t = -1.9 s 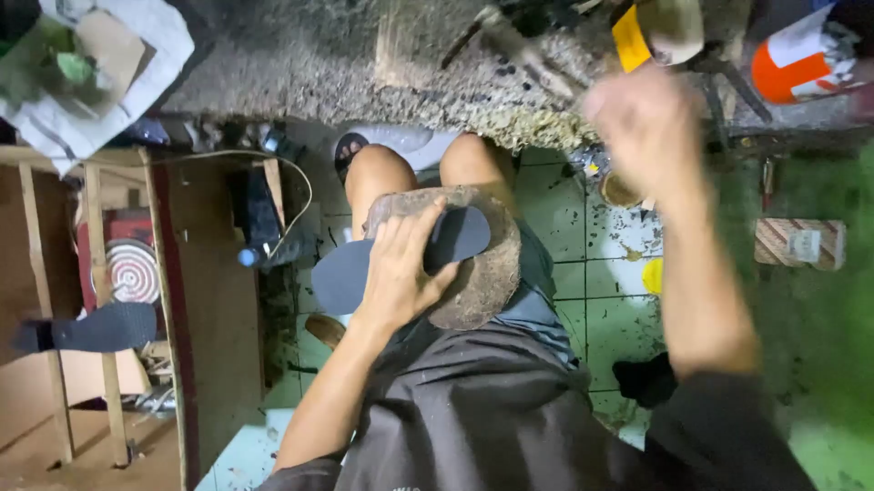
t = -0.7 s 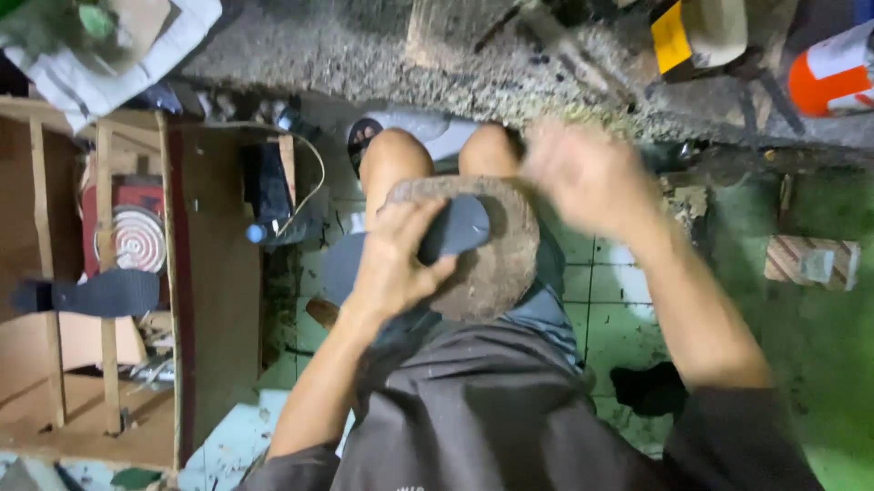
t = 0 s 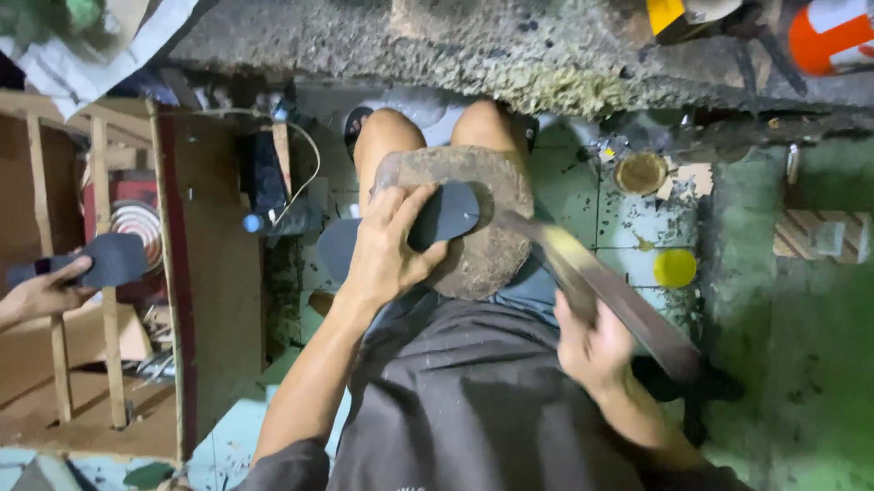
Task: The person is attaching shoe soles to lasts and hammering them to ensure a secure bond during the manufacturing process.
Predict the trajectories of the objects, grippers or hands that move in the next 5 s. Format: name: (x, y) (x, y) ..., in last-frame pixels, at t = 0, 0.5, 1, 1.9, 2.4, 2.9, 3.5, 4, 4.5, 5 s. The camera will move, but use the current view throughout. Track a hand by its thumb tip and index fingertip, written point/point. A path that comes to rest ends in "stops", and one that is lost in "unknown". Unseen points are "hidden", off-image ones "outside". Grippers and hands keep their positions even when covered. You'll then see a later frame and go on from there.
wooden-handled hammer: (601, 293) (625, 379) (502, 256) (556, 22) (556, 22) (556, 22) (556, 22) (556, 22) (559, 11) (545, 223)
small metal nail: hidden hidden hidden hidden hidden (453, 203) (475, 201) stops
left hand: (443, 238)/(435, 184) (440, 239)/(433, 186) (447, 235)/(436, 181) (462, 234)/(447, 180) (466, 233)/(453, 176) (446, 202)/(451, 202) (466, 243)/(436, 160) (467, 253)/(451, 176) (458, 240)/(449, 184) (450, 245)/(449, 188)
right hand: (553, 280)/(558, 264) (527, 297)/(543, 273) (513, 271)/(528, 260) (697, 14)/(687, 16) outside (460, 200)/(458, 196) (483, 197)/(473, 192) (486, 211)/(469, 203) (542, 37)/(565, 29) (545, 253)/(537, 239)

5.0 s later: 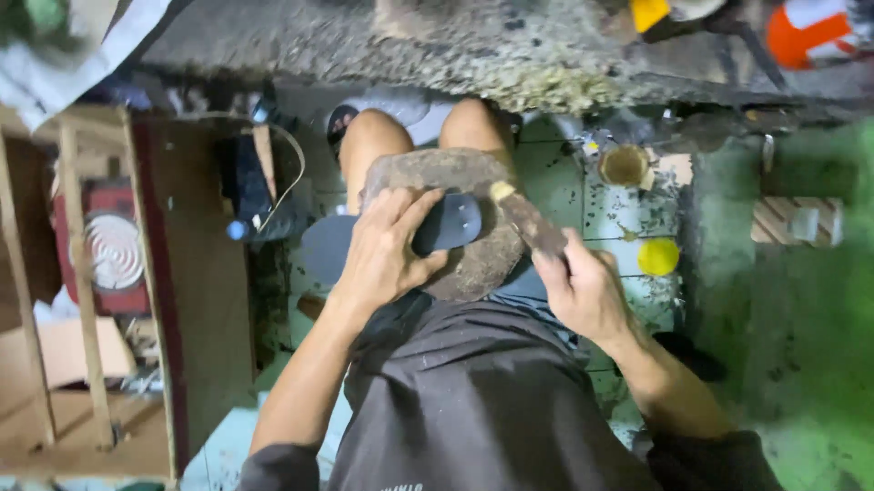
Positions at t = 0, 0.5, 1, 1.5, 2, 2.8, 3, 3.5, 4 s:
dark grey shoe sole with heel: (392, 235) (389, 240) (401, 244) (417, 232) (421, 220) (408, 231) (408, 234) (392, 242) (390, 239)
wooden-handled hammer: (535, 229) (534, 191) (521, 24) (521, 24) (521, 24) (521, 24) (521, 24) (514, 19) (505, 258)
left hand: (441, 252)/(438, 196) (444, 253)/(438, 197) (455, 251)/(462, 211) (456, 239)/(452, 197) (458, 232)/(429, 169) (461, 230)/(449, 171) (463, 231)/(447, 170) (439, 242)/(418, 187) (438, 238)/(421, 191)
right hand: (536, 257)/(527, 244) (528, 199)/(541, 189) outside (666, 9)/(657, 10) unknown

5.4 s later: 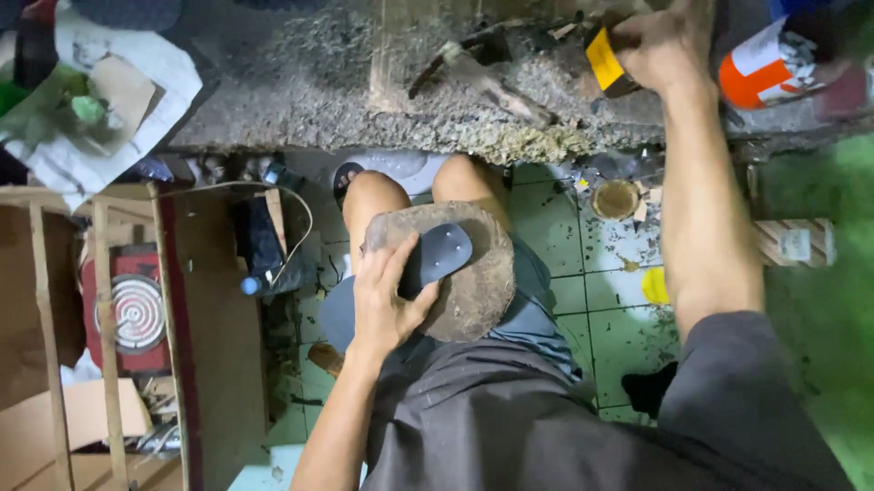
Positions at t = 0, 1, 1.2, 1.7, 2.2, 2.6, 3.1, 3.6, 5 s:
dark grey shoe sole with heel: (397, 281) (392, 282) (392, 282) (388, 291) (383, 293) (386, 294) (389, 286) (395, 285) (398, 284)
wooden-handled hammer: (485, 82) (485, 82) (485, 82) (485, 82) (485, 82) (485, 82) (485, 82) (485, 82) (499, 283)
left hand: (436, 281)/(414, 237) (454, 299)/(455, 276) (449, 313)/(450, 294) (440, 295)/(414, 239) (440, 293)/(407, 234) (443, 290)/(419, 232) (440, 288)/(410, 230) stops
right hand: (622, 46)/(614, 35) (461, 280)/(460, 275) (455, 298)/(434, 284) (462, 259)/(452, 255) (442, 251)/(438, 250) (444, 254)/(441, 257) (440, 255)/(438, 252) (468, 137)/(480, 131) (505, 301)/(514, 296)

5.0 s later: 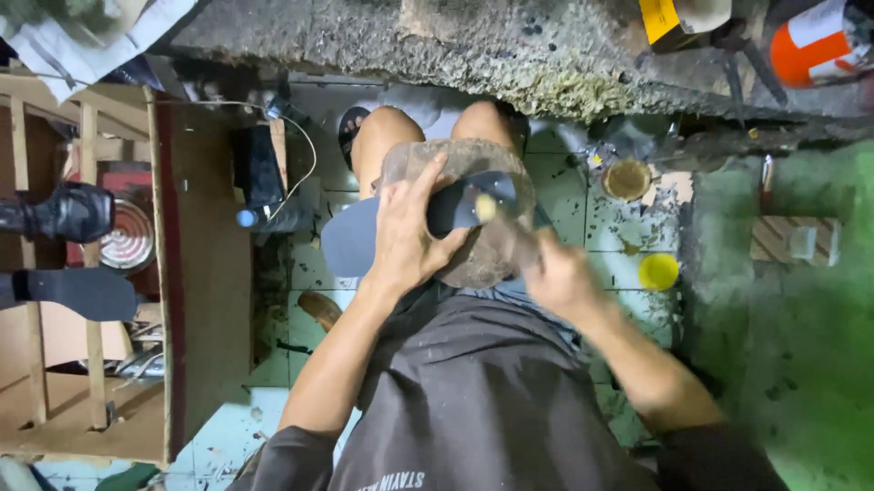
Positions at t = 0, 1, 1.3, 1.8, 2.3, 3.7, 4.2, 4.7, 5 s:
dark grey shoe sole with heel: (418, 220) (452, 219) (476, 217) (678, 338) (699, 386) hidden hidden hidden hidden
wooden-handled hammer: (516, 239) (578, 27) stops
left hand: (465, 226)/(438, 155) (487, 238)/(459, 163) (508, 240)/(484, 152) (684, 332)/(739, 301) (620, 323)/(652, 303) (541, 275)/(550, 263) (539, 268)/(548, 257) (652, 198)/(668, 99) (406, 138)/(446, 105)
right hand: (521, 256)/(531, 252) (483, 214)/(492, 190) (516, 190)/(516, 188) (682, 375)/(681, 368) (676, 411)/(669, 410) outside unknown

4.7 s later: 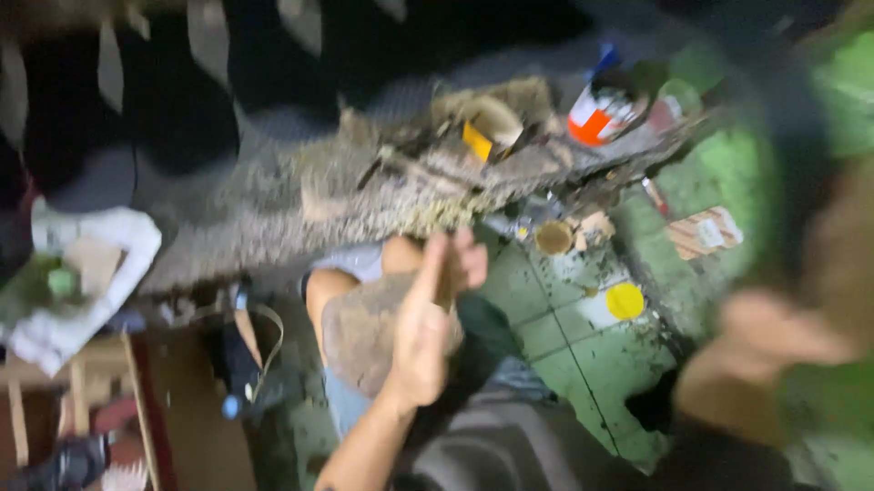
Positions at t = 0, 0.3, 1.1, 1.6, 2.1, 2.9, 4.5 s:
dark grey shoe sole with heel: hidden (331, 336) (361, 354) (361, 355) (357, 364) stops
wooden-handled hammer: (421, 170) (421, 170) (421, 170) (421, 170) (421, 170) (421, 170) (451, 347)
left hand: (433, 314)/(435, 241) (290, 323)/(315, 287) (407, 343)/(391, 303) (405, 348)/(385, 306) (399, 361)/(382, 318) (404, 358)/(381, 317) (396, 355)/(372, 316)

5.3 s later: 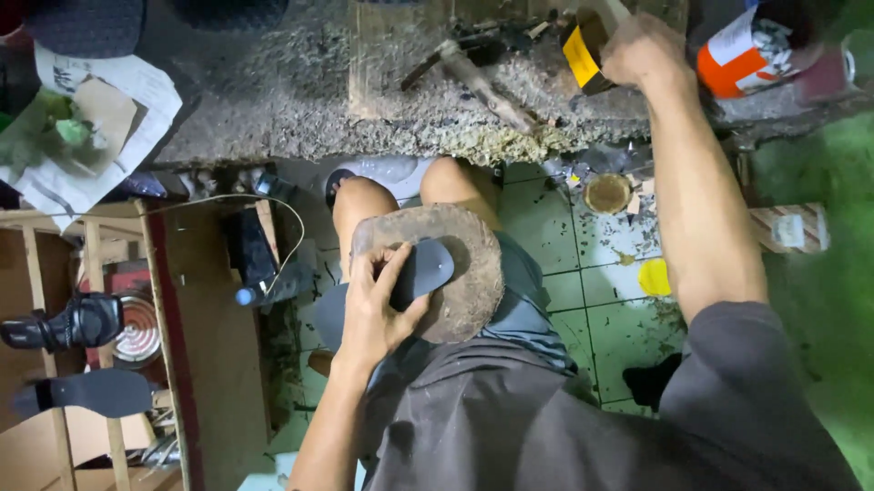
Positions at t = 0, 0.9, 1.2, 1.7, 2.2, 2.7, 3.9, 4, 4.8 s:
wooden-handled hammer: (478, 82) (478, 82) (478, 82) (478, 82) (478, 82) (473, 91) (474, 284) (482, 197) (454, 66)
left hand: (424, 289)/(405, 243) (443, 308)/(447, 302) (445, 316)/(438, 302) (424, 296)/(391, 246) (422, 294)/(398, 240) (423, 292)/(409, 244) (419, 293)/(407, 247) (422, 290)/(408, 243) (429, 283)/(417, 241)
right hand: (607, 51)/(622, 46) (447, 305)/(440, 305) (456, 306)/(441, 292) (435, 251)/(433, 247) (439, 252)/(433, 248) (484, 124)/(486, 129) (494, 290)/(512, 284) (492, 217)/(515, 219) (606, 58)/(604, 73)

